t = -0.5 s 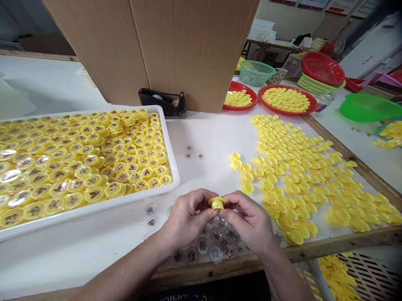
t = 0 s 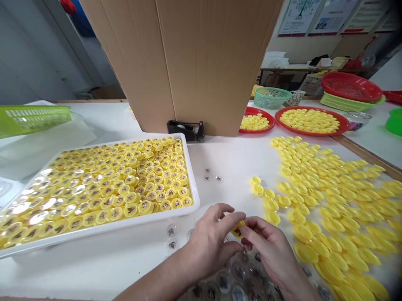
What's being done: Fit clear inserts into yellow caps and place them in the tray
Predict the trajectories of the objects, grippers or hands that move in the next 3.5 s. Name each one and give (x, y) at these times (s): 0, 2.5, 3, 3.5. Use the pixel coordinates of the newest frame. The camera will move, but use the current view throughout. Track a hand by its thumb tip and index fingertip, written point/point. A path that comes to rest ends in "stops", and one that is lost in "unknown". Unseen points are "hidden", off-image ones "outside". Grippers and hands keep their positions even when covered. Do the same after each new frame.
yellow cap with clear insert: (238, 228) (169, 138) hidden hidden
left hand: (243, 245)/(245, 217) (174, 139)/(171, 137) (191, 170)/(195, 158) (232, 238)/(238, 225)

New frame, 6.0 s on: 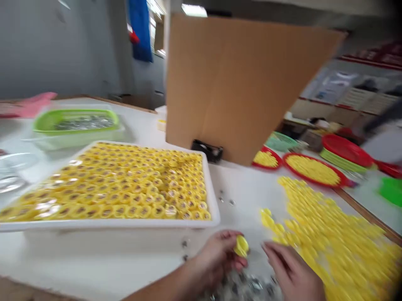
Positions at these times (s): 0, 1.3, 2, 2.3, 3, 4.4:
yellow cap: (241, 246) (253, 262) (251, 262) (252, 264) (254, 268) (250, 266)
clear printed insert: hidden (257, 261) (257, 264) (258, 266) stops
left hand: (242, 238)/(244, 238) (251, 250)/(256, 255) (250, 249)/(252, 256) (253, 252)/(253, 259) (254, 251)/(255, 260) (251, 248)/(246, 264)

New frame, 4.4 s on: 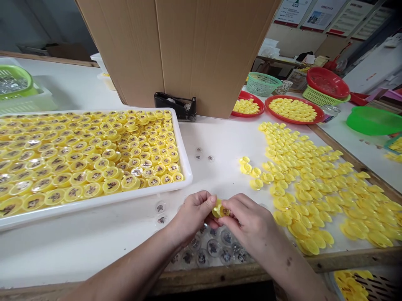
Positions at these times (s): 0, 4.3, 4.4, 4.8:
yellow cap: (219, 210) (125, 128) (124, 126) hidden
left hand: (219, 195)/(216, 208) (128, 133)/(123, 130) (126, 133)/(122, 130) (208, 199)/(207, 194)

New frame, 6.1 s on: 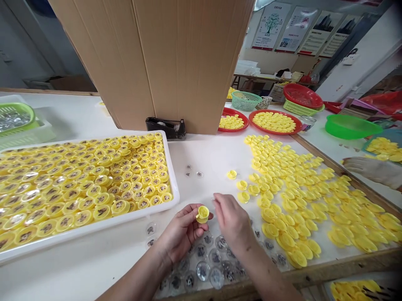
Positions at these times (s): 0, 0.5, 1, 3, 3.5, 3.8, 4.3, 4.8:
yellow cap: (202, 215) (200, 220) (201, 226) (103, 153) (116, 161) (116, 160) hidden hidden
left hand: (200, 209)/(202, 208) (200, 208)/(205, 214) (203, 214)/(203, 220) (110, 156)/(113, 150) (121, 157)/(117, 158) (116, 163)/(120, 159) (144, 173)/(147, 165) (195, 226)/(201, 224)
right hand: (218, 204)/(212, 201) (212, 222)/(199, 212) (211, 226)/(199, 219) unknown

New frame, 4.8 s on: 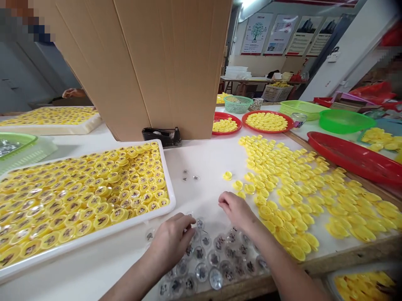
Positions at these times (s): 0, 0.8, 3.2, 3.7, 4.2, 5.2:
yellow cap: (241, 195) (238, 197) hidden (201, 212) (208, 217) (206, 217)
left hand: (192, 228)/(197, 226) (240, 202)/(239, 197) unknown
right hand: (223, 203)/(221, 205) (252, 197)/(250, 201) unknown

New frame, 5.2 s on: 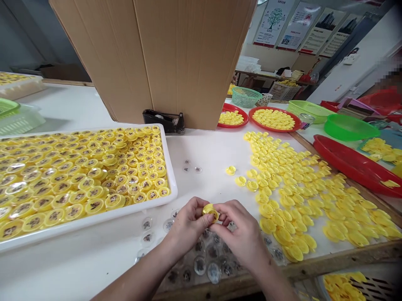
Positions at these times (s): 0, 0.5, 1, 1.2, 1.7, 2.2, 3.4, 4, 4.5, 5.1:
yellow cap: (210, 212) (212, 213) (208, 221) (176, 192) (106, 164) hidden hidden hidden hidden hidden
yellow cap: (241, 181) (241, 181) (241, 181) (241, 181) (241, 181) (244, 181) (213, 207) (211, 217) (215, 219) (217, 223)
left hand: (218, 214)/(212, 210) (216, 216)/(213, 214) (210, 226)/(216, 214) (170, 194)/(175, 191) (114, 169)/(112, 164) (148, 192)/(152, 179) (210, 205)/(213, 199) (212, 208)/(212, 208) (213, 210)/(215, 210) (215, 209)/(218, 214)
right hand: (217, 219)/(213, 209) (215, 217)/(212, 219) (211, 213)/(207, 215) (220, 207)/(213, 201) (237, 207)/(233, 197) (246, 185)/(244, 183) (233, 211)/(234, 206) (209, 205)/(205, 198) (219, 221)/(206, 207) (228, 226)/(214, 214)

